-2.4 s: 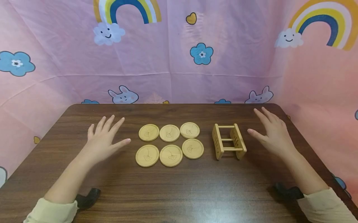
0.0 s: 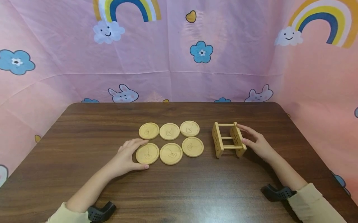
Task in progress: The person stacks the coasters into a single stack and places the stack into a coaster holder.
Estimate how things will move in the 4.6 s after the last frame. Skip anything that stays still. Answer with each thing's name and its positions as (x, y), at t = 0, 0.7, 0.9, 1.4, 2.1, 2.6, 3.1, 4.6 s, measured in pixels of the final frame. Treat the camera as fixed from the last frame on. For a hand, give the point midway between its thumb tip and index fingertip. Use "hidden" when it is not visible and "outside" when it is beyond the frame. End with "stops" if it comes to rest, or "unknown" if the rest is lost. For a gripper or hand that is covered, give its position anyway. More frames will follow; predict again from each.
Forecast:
round wooden coaster: (148, 154) (147, 153) (147, 153) (147, 152) (156, 151) (164, 152) (170, 152) (171, 152)
left hand: (144, 153) (145, 154) (145, 155) (146, 153) (154, 153) (162, 153) (166, 153) (163, 148)

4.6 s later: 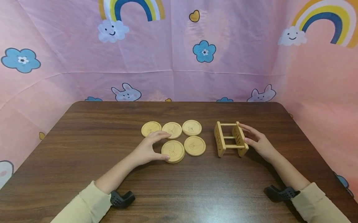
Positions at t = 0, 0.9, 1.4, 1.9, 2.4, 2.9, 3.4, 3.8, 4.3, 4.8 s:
round wooden coaster: (151, 129) (151, 129) (151, 129) (151, 129) (151, 129) (151, 130) (150, 128) (151, 128) (157, 133) (164, 140)
left hand: (165, 146) (151, 132) (147, 130) (147, 128) (148, 129) (148, 129) (147, 128) (148, 128) (155, 133) (162, 140)

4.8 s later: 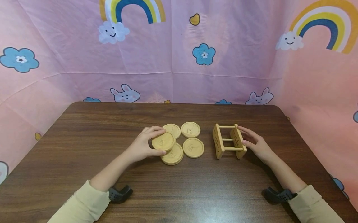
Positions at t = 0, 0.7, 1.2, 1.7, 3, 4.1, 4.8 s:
round wooden coaster: (163, 142) (169, 148) (170, 150) stops
left hand: (161, 141) (166, 148) (167, 151) (168, 152) (160, 135) (162, 130) (164, 132)

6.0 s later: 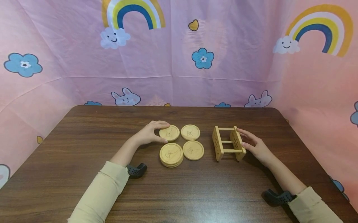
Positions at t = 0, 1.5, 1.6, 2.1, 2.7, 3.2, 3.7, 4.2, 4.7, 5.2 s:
round wooden coaster: (169, 133) (171, 139) (171, 140) (171, 147) (170, 152) stops
left hand: (163, 133) (165, 139) (165, 141) (165, 148) (164, 152) (164, 153) (165, 153) (165, 152) (166, 138) (172, 130)

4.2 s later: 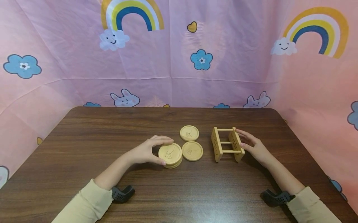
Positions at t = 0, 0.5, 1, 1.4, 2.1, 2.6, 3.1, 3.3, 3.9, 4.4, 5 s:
round wooden coaster: (190, 133) (190, 133) (190, 133) (190, 133) (190, 133) (190, 133) (190, 133) (190, 134) (188, 133) (187, 130) (183, 123)
left hand: (164, 152) (165, 139) (171, 131) (175, 130) (180, 132) (181, 133) (183, 133) (183, 133) (181, 132) (180, 130) (176, 124)

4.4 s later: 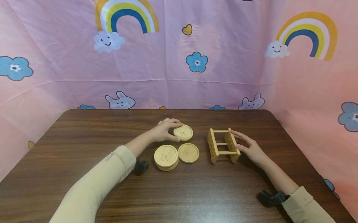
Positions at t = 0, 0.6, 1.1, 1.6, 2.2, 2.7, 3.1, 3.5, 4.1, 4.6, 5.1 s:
round wooden coaster: (183, 133) (179, 125) (177, 127) (174, 132) (170, 141) (167, 149) (166, 152) stops
left hand: (176, 132) (172, 126) (170, 128) (166, 132) (162, 142) (159, 150) (158, 154) (158, 154) (159, 156) (161, 150) (172, 148)

